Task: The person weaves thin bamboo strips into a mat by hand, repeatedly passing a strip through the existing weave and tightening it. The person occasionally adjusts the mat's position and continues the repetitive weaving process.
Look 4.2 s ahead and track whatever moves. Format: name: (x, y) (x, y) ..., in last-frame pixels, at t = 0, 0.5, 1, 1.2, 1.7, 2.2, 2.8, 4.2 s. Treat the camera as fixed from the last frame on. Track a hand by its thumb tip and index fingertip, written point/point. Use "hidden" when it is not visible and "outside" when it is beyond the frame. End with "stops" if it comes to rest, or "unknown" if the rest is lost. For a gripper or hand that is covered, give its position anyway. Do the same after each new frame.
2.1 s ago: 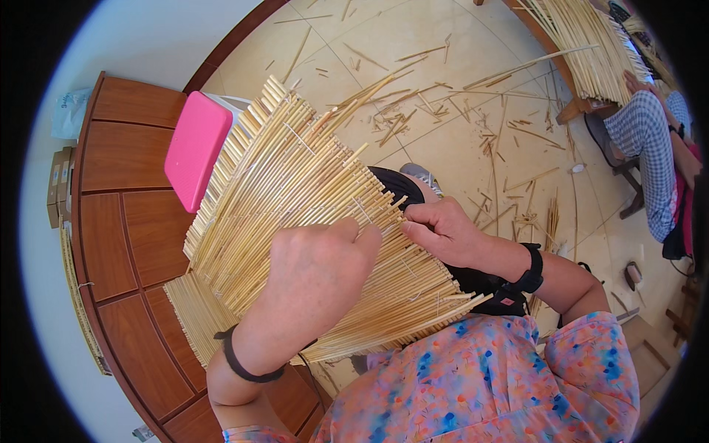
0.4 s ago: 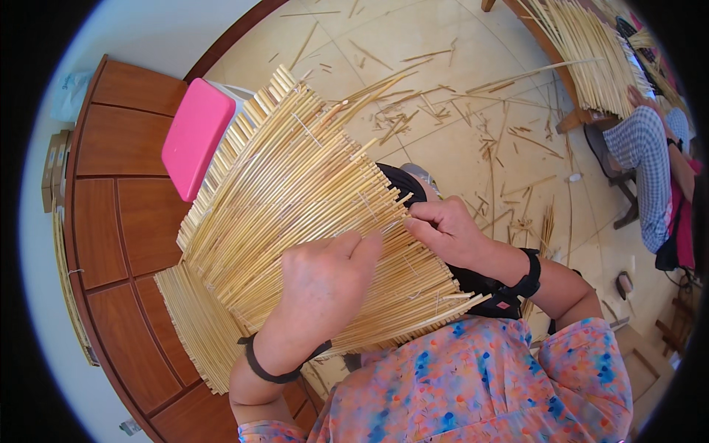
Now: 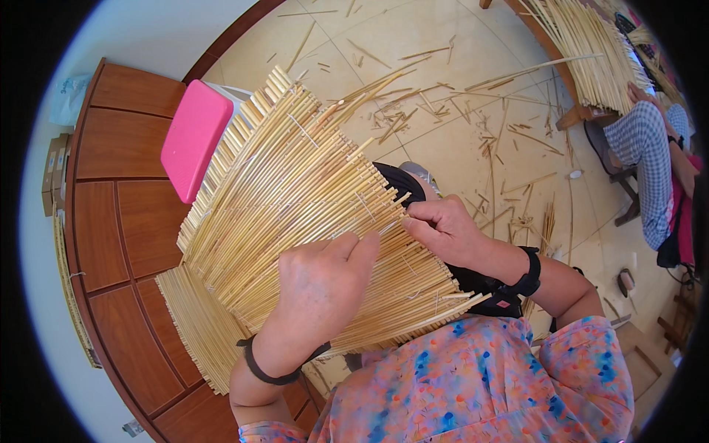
stitched bamboo strip mat: (308, 215) (309, 214) (310, 214) (309, 214) (310, 214) (311, 214) (315, 218) (325, 221)
left hand: (358, 262)/(371, 237) (358, 262)/(371, 234) (359, 253)/(372, 237) (358, 258)/(369, 237) (359, 262)/(371, 236) (360, 261)/(364, 250) (368, 268)/(370, 269) (379, 271)/(381, 270)
right hand: (403, 222)/(420, 234) (403, 223)/(419, 236) (403, 222)/(422, 235) (402, 222)/(420, 236) (403, 223)/(420, 236) (403, 222)/(421, 236) (412, 243)/(424, 248) (415, 252)/(432, 261)

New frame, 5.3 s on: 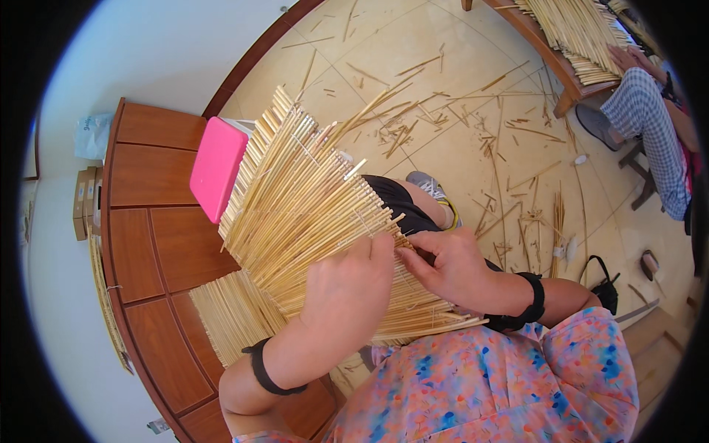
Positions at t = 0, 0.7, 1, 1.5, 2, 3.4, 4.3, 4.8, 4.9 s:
stitched bamboo strip mat: (319, 225) (320, 228) (317, 228) (327, 224) (312, 224) (251, 297) (285, 248) (281, 247) (279, 252)
left hand: (376, 265)/(376, 258) (399, 248)/(393, 248) (411, 245)/(403, 223) (273, 324)/(245, 311) (305, 311)/(299, 299) (161, 238)/(151, 205) (334, 262)/(313, 264) (334, 269)/(314, 275) (333, 276)/(308, 281)
right hand: (399, 253)/(410, 257) (406, 259)/(418, 262) (415, 246)/(418, 246) (422, 212)/(430, 228) (419, 203)/(408, 220) (341, 353)/(340, 315) (337, 281)/(378, 282) (347, 274)/(381, 280) (340, 283)/(376, 289)

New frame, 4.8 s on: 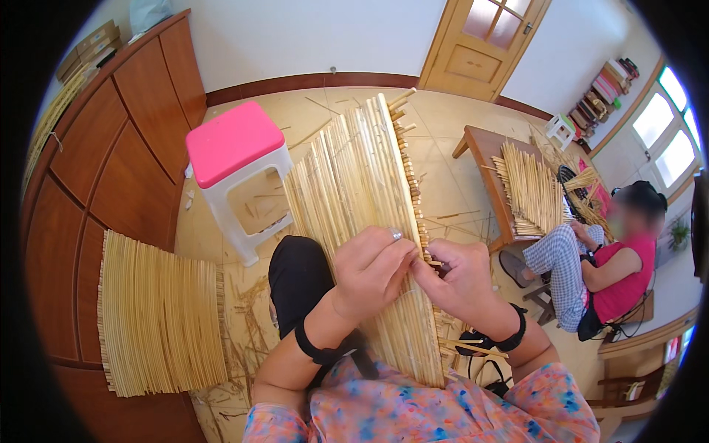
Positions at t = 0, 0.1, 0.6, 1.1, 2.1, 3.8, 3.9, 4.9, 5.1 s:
stitched bamboo strip mat: (366, 221) (364, 224) (361, 225) (366, 224) (365, 225) (321, 257) (316, 256) (293, 249) (307, 247)
needle with white thread: hidden hidden hidden hidden (344, 221) (254, 280) (247, 280) (217, 290) (239, 281)
left hand: (412, 249)/(412, 242) (407, 255)/(403, 245) (401, 249)/(395, 243) (407, 232)/(404, 227) (357, 227)/(366, 217) (256, 258)/(264, 259) (249, 257)/(257, 258) (216, 282)/(218, 281) (248, 281)/(252, 280)
right hand: (412, 259)/(433, 269) (407, 262)/(431, 273) (405, 258)/(430, 269) (408, 252)/(431, 264) (405, 257)/(425, 266) (320, 312)/(317, 263) (311, 314)/(310, 265) (288, 342)/(283, 280) (304, 339)/(303, 272)

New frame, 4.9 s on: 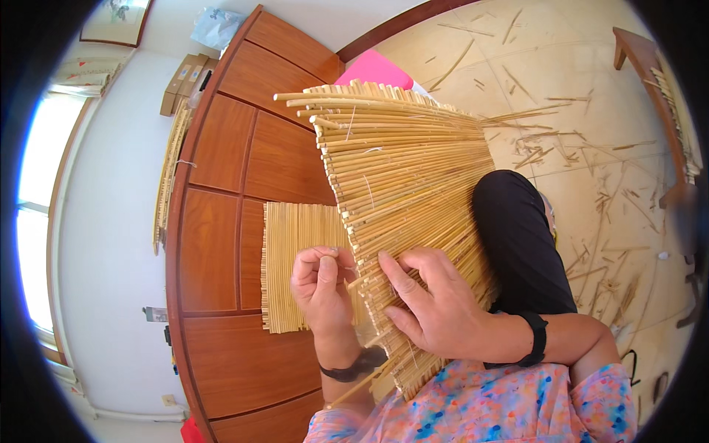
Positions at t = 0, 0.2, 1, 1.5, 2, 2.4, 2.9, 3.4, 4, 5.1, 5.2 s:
stitched bamboo strip mat: (408, 216) (416, 216) (466, 220) (470, 209) (469, 205) (461, 212) (457, 212) (456, 210) (452, 212) (449, 215) (462, 209)
needle with white thread: (330, 260) (345, 254) (439, 212) (463, 233) (478, 234) (468, 238) (470, 238) (473, 237) (464, 240) stops
left hand: (328, 253)/(332, 252) (357, 252)/(361, 251) (426, 221)/(435, 218) (448, 232)/(444, 224) (463, 243)/(455, 244) (454, 250)/(451, 246) (454, 249)/(454, 241) (457, 250)/(458, 239) (445, 253)/(449, 243) (442, 260)/(445, 250) (439, 259)/(442, 246)
right hand: (391, 312)/(382, 256) (402, 314)/(400, 250) (499, 252)/(511, 239) (506, 249)/(510, 207) (514, 251)/(514, 209) (521, 250)/(529, 216) (517, 252)/(524, 217) (515, 253)/(521, 218) (512, 256)/(514, 218) (507, 258)/(507, 221) (507, 258)/(506, 221)

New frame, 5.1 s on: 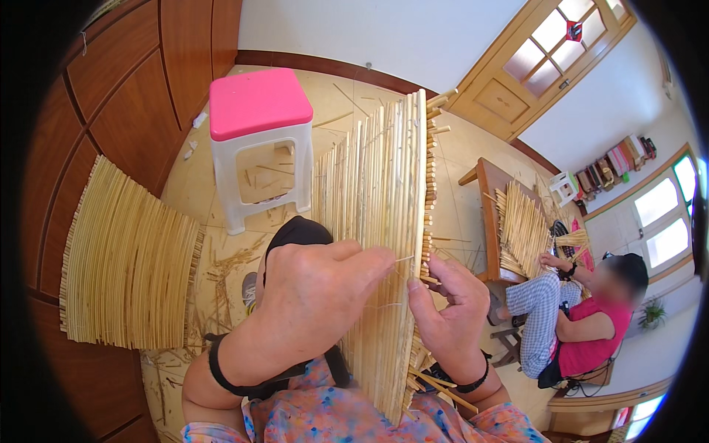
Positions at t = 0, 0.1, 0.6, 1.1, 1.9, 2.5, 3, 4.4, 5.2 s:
stitched bamboo strip mat: (376, 237) (376, 237) (377, 236) (377, 229) (375, 246) (365, 228) (367, 229) (361, 227) (344, 236)
needle with white thread: (401, 258) (400, 258) (401, 257) (401, 254) (308, 243) (303, 247) (303, 247) (316, 242) hidden
left hand: (369, 274)/(378, 264) (369, 272)/(379, 260) (374, 270)/(381, 261) (371, 265)/(380, 257) (289, 250)/(303, 240) (279, 249)/(303, 240) (279, 247)/(305, 241) (306, 239)/(308, 240) (331, 135)/(331, 130)
right hand: (410, 281)/(418, 253) (410, 281)/(418, 253) (410, 280)/(419, 251) (404, 279)/(413, 250) (358, 278)/(367, 244) (344, 281)/(357, 248) (342, 280)/(357, 249) (343, 280)/(357, 240) (353, 299)/(351, 263)

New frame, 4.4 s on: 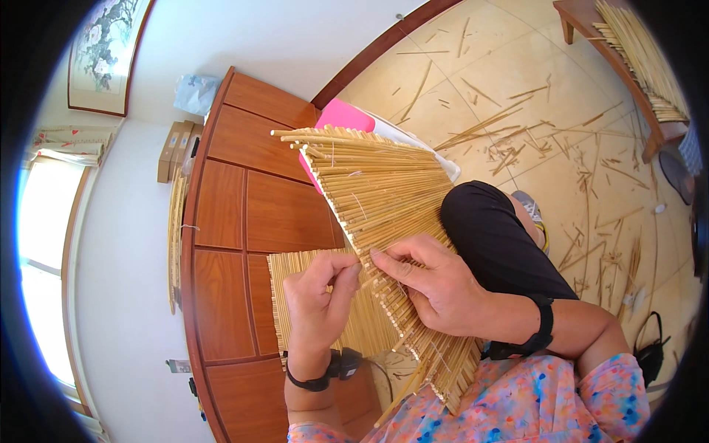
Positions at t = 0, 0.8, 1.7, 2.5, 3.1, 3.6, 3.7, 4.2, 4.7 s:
stitched bamboo strip mat: (397, 227) (389, 242) (383, 211) (409, 202) (414, 198) (413, 206) (413, 200) stops
left hand: (351, 266)/(351, 267) (329, 177)/(337, 165) (383, 283)/(379, 271) (369, 331)/(373, 307) (436, 297)/(426, 259) (465, 259)/(467, 243) (468, 255)/(471, 242) stops
right hand: (407, 278)/(369, 256) (421, 292)/(389, 269) (481, 277)/(472, 268) (468, 238)/(461, 249) (470, 246)/(465, 256) (476, 252)/(473, 261) stops

